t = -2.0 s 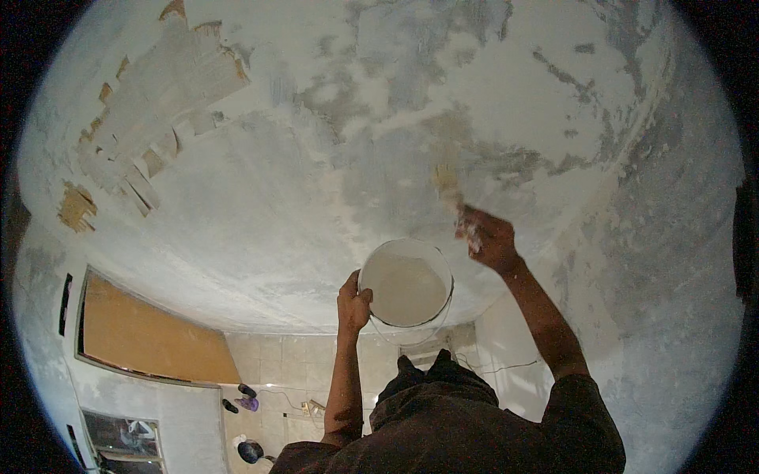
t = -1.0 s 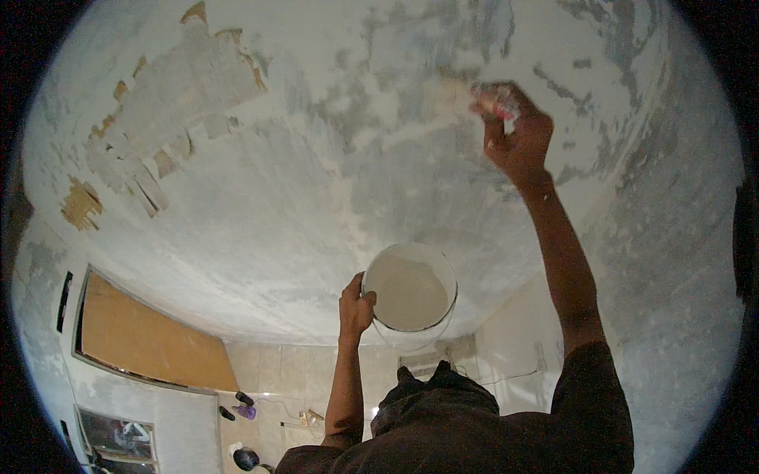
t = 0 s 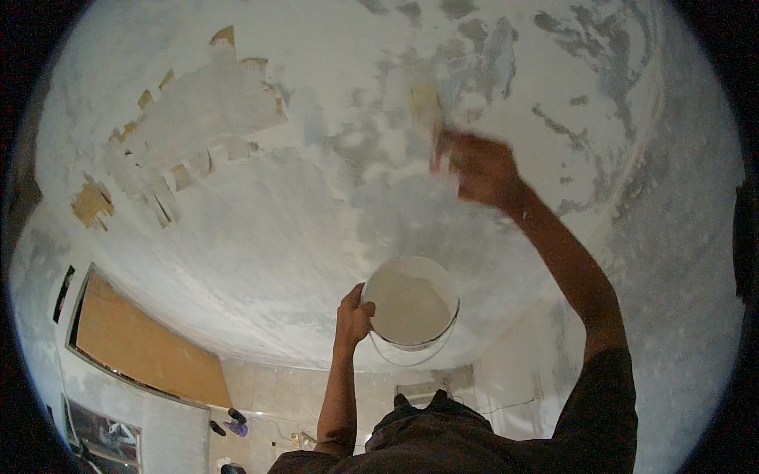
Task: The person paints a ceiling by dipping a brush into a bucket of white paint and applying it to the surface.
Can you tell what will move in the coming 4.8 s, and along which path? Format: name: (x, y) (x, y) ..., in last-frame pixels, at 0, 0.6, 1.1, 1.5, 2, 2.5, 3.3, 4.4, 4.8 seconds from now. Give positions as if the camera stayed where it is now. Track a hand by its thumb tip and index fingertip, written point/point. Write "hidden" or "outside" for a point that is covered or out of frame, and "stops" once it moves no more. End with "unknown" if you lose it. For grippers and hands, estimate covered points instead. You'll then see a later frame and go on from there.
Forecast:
paintbrush with red-tipped handle: (434, 127) (461, 77) (484, 40) (451, 189) (433, 190) (424, 115) (399, 199) (359, 115) (344, 159)
right hand: (449, 173)/(437, 157) (471, 102)/(461, 87) (498, 43)/(492, 33) (457, 195)/(455, 188) (448, 221)/(436, 212) (430, 149)/(424, 141) (414, 227)/(404, 225) (375, 135)/(359, 120) (350, 165)/(350, 162)

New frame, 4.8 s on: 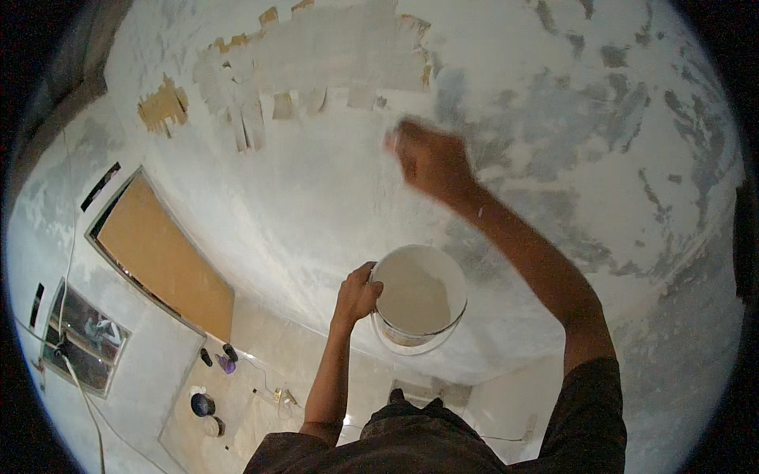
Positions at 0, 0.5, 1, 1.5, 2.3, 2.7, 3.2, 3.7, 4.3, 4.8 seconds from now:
white paint bucket: (419, 293) (421, 294) (424, 291) (422, 294) (422, 301) stops
paintbrush with red-tipped handle: (394, 137) (395, 179) (389, 114) (449, 191) (421, 289) (456, 280) (501, 254) (515, 145) (504, 152) (479, 160)
left hand: (377, 285)/(379, 270) (379, 288)/(380, 271) (382, 287)/(382, 271) (388, 292)/(383, 275) (393, 293)/(391, 272) (388, 293)/(387, 270) stops
right hand: (398, 146)/(399, 143) (399, 205)/(388, 200) (400, 142)/(384, 128) (442, 194)/(446, 182) (417, 293)/(426, 295) (459, 265)/(467, 273) (526, 244)/(517, 253) (538, 148)/(541, 138) (508, 163)/(515, 155) (481, 167)/(495, 152)

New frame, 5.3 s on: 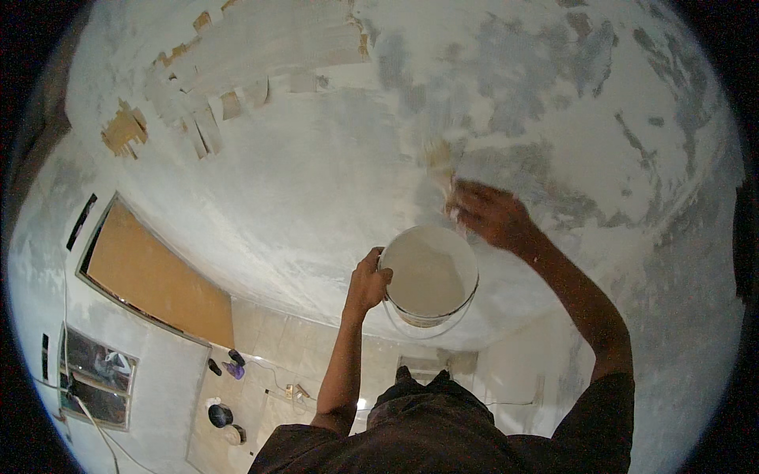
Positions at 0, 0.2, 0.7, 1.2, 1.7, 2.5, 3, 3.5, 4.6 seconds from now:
paintbrush with red-tipped handle: (447, 180) (441, 205) (450, 157) (470, 128) (463, 152) (452, 122) (429, 172) (418, 182) (455, 84)
right hand: (459, 218)/(448, 200) (449, 229)/(444, 212) (453, 166)/(457, 142) (470, 134)/(476, 118) (467, 160)/(475, 145) (448, 133)/(464, 120) (430, 180)/(436, 168) (417, 191)/(422, 175) (462, 110)/(462, 90)

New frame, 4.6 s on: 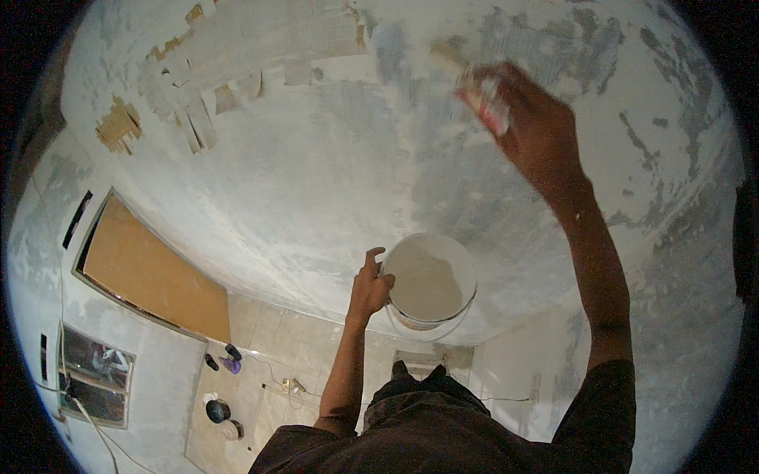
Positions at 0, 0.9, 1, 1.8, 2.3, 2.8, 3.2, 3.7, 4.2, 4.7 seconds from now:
white paint bucket: (429, 281) (433, 282) (433, 282) (432, 284) (436, 285) (441, 281) (443, 282) (450, 282) (456, 280) (478, 288)
paintbrush with red-tipped handle: (470, 87) (485, 139) (490, 127) (493, 131) (527, 90) (506, 168) (557, 23) (582, 14) (563, 142) (470, 296)
left hand: (388, 279)/(379, 251) (391, 279)/(387, 251) (391, 279)/(386, 251) (392, 282)/(386, 254) (396, 280)/(391, 254) (397, 273)/(393, 253) (398, 272)/(394, 252) (405, 268)/(403, 250) (412, 266)/(410, 247) (443, 268)/(441, 244)
right hand: (476, 116)/(478, 94) (491, 155)/(498, 132) (495, 146)/(503, 123) (494, 147)/(503, 133) (531, 103)/(539, 79) (521, 178)/(518, 152) (558, 50)/(558, 19) (585, 29)/(577, 5) (559, 157)/(559, 142) (469, 303)/(474, 296)

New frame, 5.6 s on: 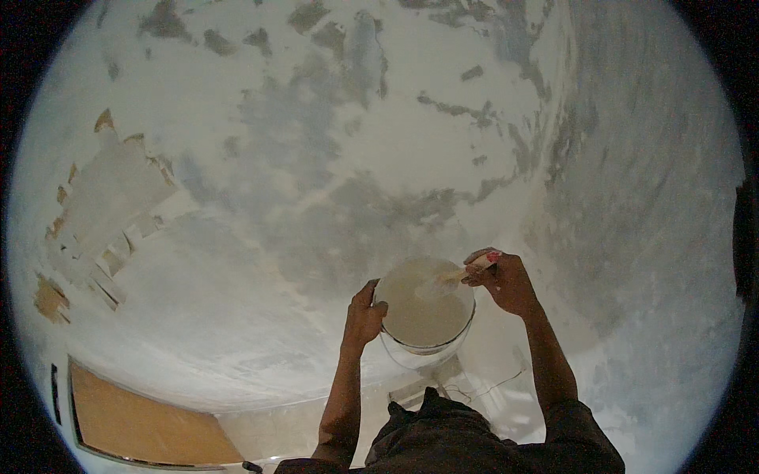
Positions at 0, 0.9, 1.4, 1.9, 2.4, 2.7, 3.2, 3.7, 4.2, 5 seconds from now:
white paint bucket: (423, 305) (399, 304) (390, 316) (384, 316) (382, 318) (380, 317) (376, 318) (375, 323) (380, 324) (380, 327)
paintbrush with red-tipped handle: (466, 271) (424, 225) (460, 230) (402, 294) (386, 308) (414, 255) (441, 205) (398, 237) (391, 205) (394, 217)
left hand: (383, 307)/(384, 284) (363, 312)/(359, 291) (355, 327)/(350, 306) (353, 326)/(345, 306) (353, 329)/(343, 311) (347, 328)/(339, 311) (344, 331)/(335, 313) (343, 337)/(334, 320) (347, 338)/(337, 320) (349, 340)/(339, 323)
right hand: (469, 269)/(466, 270) (444, 237)/(443, 229) (456, 244)/(461, 238) (400, 295)/(401, 292) (389, 306)/(393, 307) (418, 252)/(414, 254) (442, 216)/(445, 210) (400, 253)/(404, 246) (400, 216)/(395, 202) (400, 227)/(396, 215)

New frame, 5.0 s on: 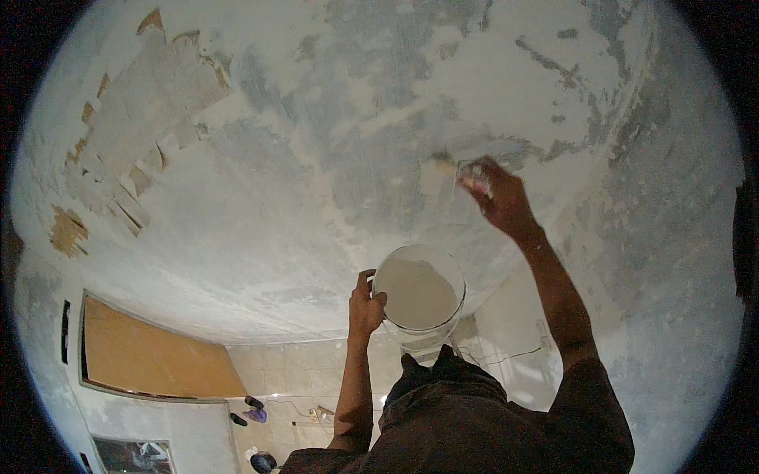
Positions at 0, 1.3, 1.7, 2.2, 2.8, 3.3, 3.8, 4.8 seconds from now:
paintbrush with red-tipped handle: (463, 174) (456, 219) (473, 132) (455, 209) (471, 196) (477, 178) (496, 177) (481, 170)
right hand: (467, 188)/(465, 172) (458, 226)/(457, 216) (479, 149)/(479, 131) (465, 213)/(459, 204) (477, 200)/(470, 192) (484, 188)/(479, 184) (498, 185)/(495, 178) (490, 184)/(476, 175)

